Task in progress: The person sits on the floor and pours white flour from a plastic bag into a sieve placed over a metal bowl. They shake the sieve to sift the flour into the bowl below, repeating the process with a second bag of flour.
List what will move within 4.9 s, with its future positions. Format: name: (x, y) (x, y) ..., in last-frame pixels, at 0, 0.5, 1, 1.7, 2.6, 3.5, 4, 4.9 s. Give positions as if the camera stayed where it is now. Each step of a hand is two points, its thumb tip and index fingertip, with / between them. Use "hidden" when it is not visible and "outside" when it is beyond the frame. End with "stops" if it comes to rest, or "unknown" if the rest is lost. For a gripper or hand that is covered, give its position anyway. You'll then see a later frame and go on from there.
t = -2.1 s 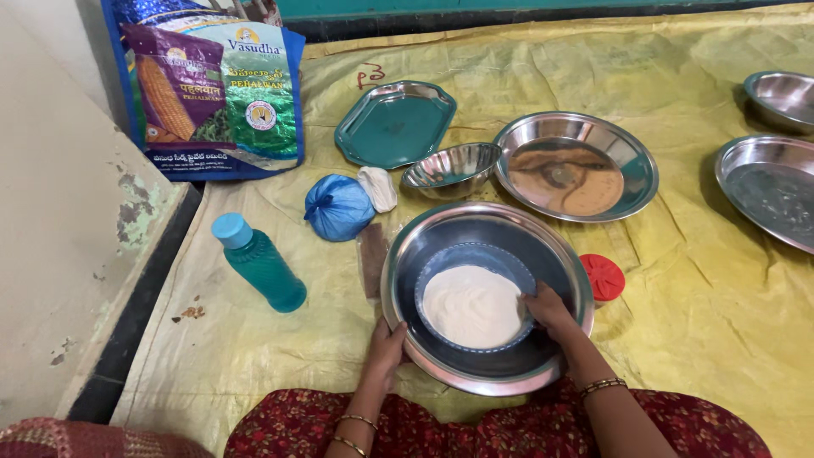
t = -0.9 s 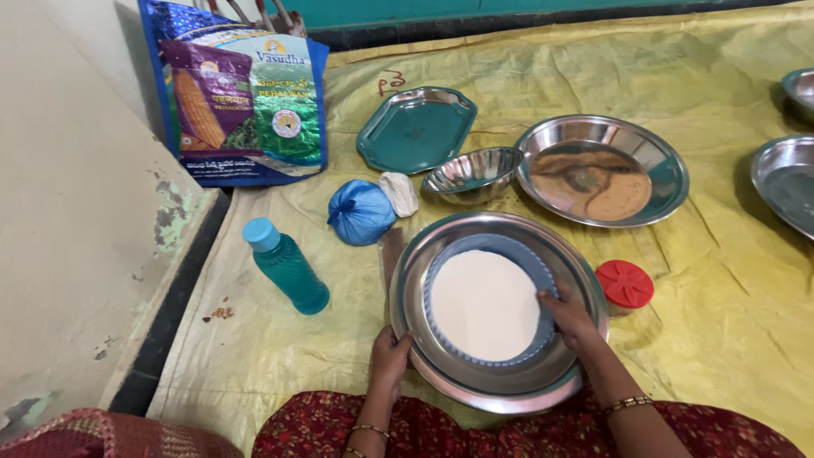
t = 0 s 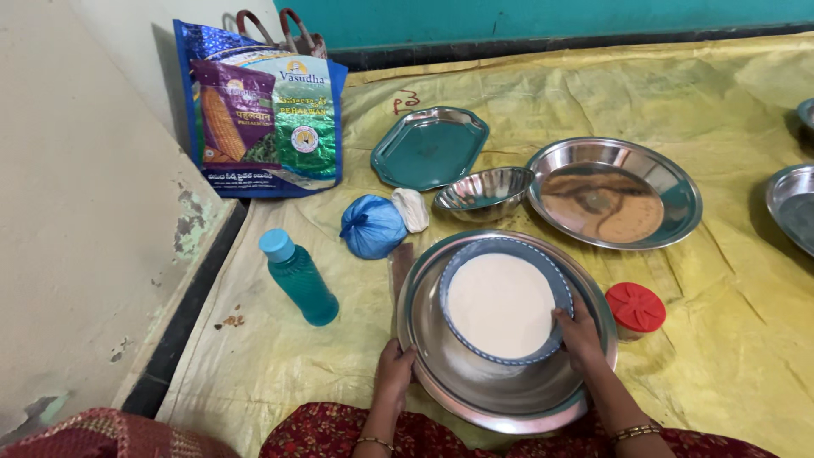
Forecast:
round blue sieve: (505, 300) (502, 303) (491, 316) (494, 320) (506, 297) (501, 317) (503, 311) (518, 287)
left hand: (413, 344)/(415, 343) (413, 344)/(415, 344) (413, 344)/(413, 341) (413, 343)/(417, 344) (415, 341)/(417, 342) (412, 338)/(416, 341) (442, 373)/(414, 365) (424, 336)/(396, 313)
right hand: (555, 308)/(560, 291) (552, 306)/(554, 290) (540, 305)/(544, 287) (550, 303)/(551, 288) (552, 305)/(555, 292) (557, 305)/(562, 288) (561, 302)/(571, 285) (573, 298)/(581, 290)

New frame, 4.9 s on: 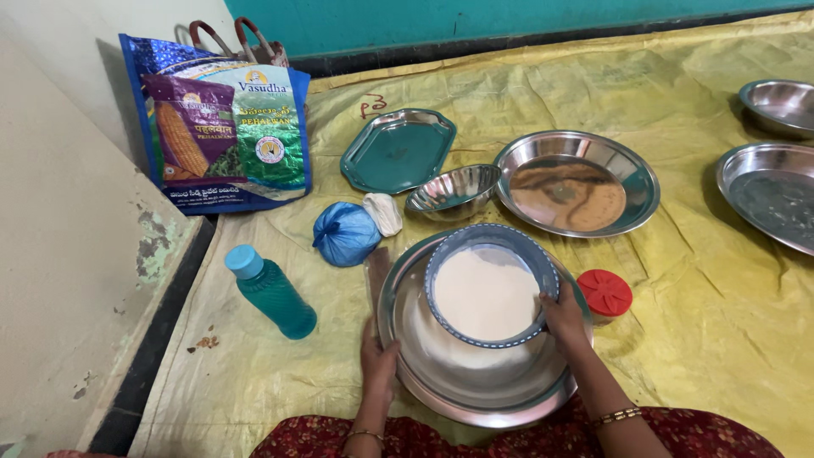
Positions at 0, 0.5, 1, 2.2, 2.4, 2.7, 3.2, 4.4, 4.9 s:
round blue sieve: (490, 286) (483, 317) (481, 315) (478, 303) (476, 300) (478, 321) (490, 297) (483, 314) (475, 317)
left hand: (398, 343)/(370, 321) (403, 360)/(390, 345) (389, 336)/(379, 321) (399, 344)/(379, 330) (422, 340)/(406, 325) (422, 321)/(413, 298) (394, 337)/(372, 322) (401, 351)/(393, 337) (405, 349)/(395, 338)
right hand: (542, 293)/(550, 285) (540, 302)/(546, 279) (531, 307)/(536, 287) (532, 304)/(539, 286) (532, 305)/(536, 289) (528, 307)/(534, 293) (541, 306)/(548, 283) (534, 320)/(537, 298) (527, 319)/(536, 298)

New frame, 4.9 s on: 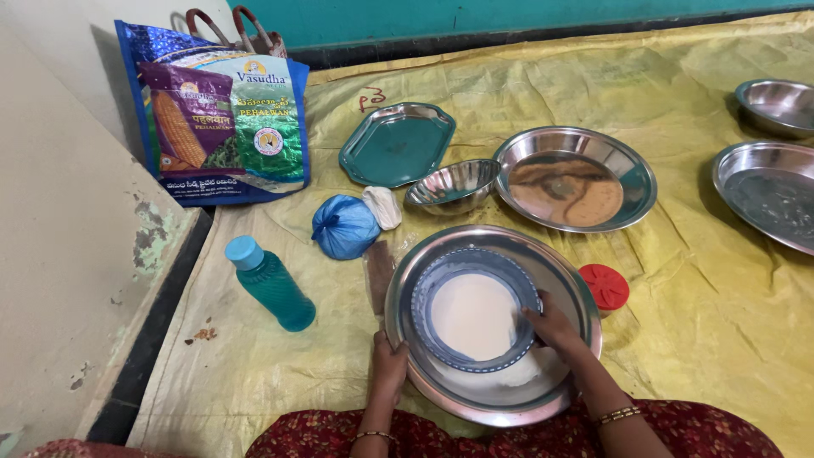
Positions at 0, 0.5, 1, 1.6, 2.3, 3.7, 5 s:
round blue sieve: (476, 309) (474, 307) (475, 301) (483, 293) stops
clear plastic bag of white flour: (382, 207) (382, 207) (382, 207) (397, 203) (419, 204) (496, 288) (491, 293)
large deep steel bowl: (492, 326) (493, 323) (502, 312) stops
left hand: (405, 342)/(395, 331) (405, 340)/(395, 333) (385, 274)/(380, 271) (400, 228)/(384, 195) (407, 237)/(407, 228) (460, 293)/(460, 286) (455, 303)/(454, 291)
right hand: (525, 312)/(534, 292) (530, 297)/(540, 278) (529, 284)/(534, 272) (528, 287)/(533, 271) (527, 286)/(527, 277) (480, 334)/(477, 277) (483, 330)/(476, 284)

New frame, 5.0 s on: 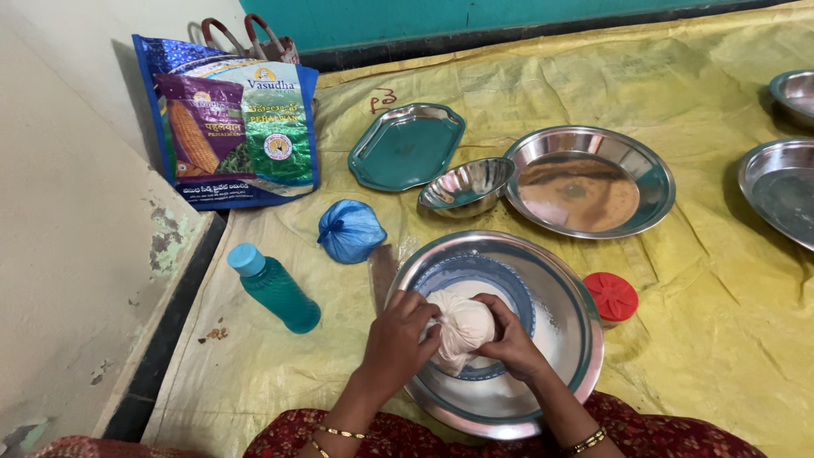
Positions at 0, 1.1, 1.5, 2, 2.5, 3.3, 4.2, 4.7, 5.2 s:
clear plastic bag of white flour: (462, 327) (454, 339) (457, 345) (453, 336) (460, 345) (479, 352) (483, 347) (481, 323) (471, 320)
left hand: (437, 329)/(436, 316) (439, 315)/(436, 311) (443, 335)/(440, 321) (430, 298)/(429, 297) (453, 311)/(449, 308) (467, 313)/(461, 311) (481, 329)/(471, 301) (463, 298)/(464, 284) (459, 290)/(455, 281)
right hand: (472, 353)/(469, 303) (473, 355)/(464, 308) (471, 353)/(465, 314) (471, 344)/(469, 303) (477, 317)/(469, 305) (491, 319)/(493, 310) (494, 312)/(494, 307) (506, 297)/(505, 296) (545, 292)/(540, 290)

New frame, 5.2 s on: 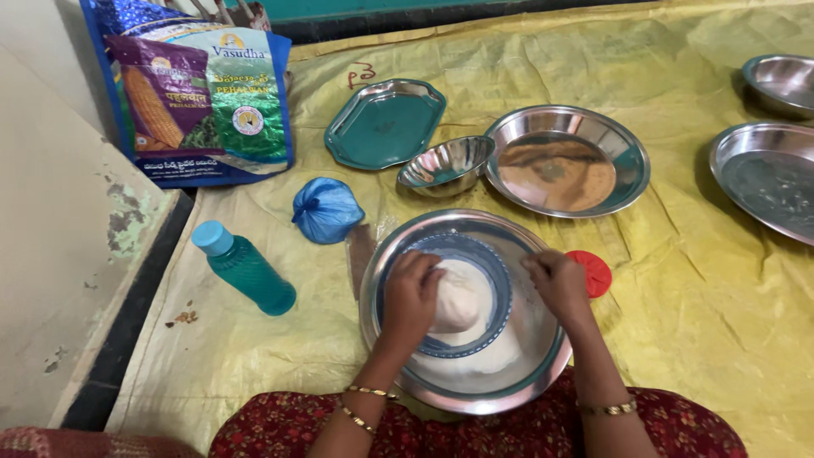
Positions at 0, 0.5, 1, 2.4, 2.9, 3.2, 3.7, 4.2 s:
clear plastic bag of white flour: (454, 302) (421, 300) (417, 295) (439, 306) (465, 322) (456, 315) (462, 301) (449, 320)
left hand: (441, 272)/(438, 263) (405, 274)/(401, 268) (399, 268)/(396, 260) (428, 274)/(429, 258) (458, 304)/(453, 284) (440, 283)/(439, 274) (439, 271)/(440, 268) (444, 285)/(434, 270)
right hand: (525, 274)/(521, 272) (520, 310)/(530, 305) (526, 293)/(529, 272) (465, 293)/(471, 277) (472, 292)/(469, 281) (470, 289)/(470, 277) (509, 260)/(506, 251) (455, 270)/(454, 268)

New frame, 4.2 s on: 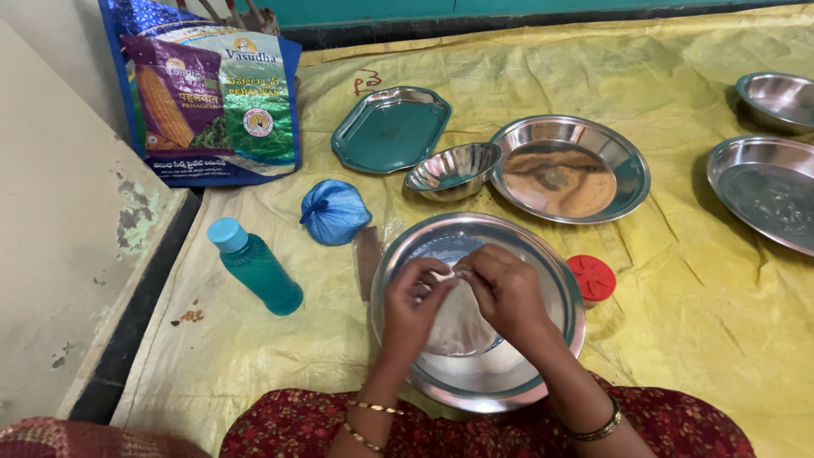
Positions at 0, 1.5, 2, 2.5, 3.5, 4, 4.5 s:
clear plastic bag of white flour: (458, 321) (431, 280) (443, 274) (452, 272) (458, 291) (459, 293) (461, 283)
left hand: (452, 286)/(443, 272) (387, 258)/(390, 255) (404, 237)/(407, 234) (428, 228)/(429, 222) (435, 275)/(425, 262) (437, 265)/(434, 262) (395, 294)/(392, 285)
right hand: (465, 271)/(464, 269) (513, 269)/(512, 265) (505, 280)/(507, 274) (498, 285)/(503, 280) (479, 253)/(479, 247) (476, 259)/(482, 243) (480, 229)/(483, 226)

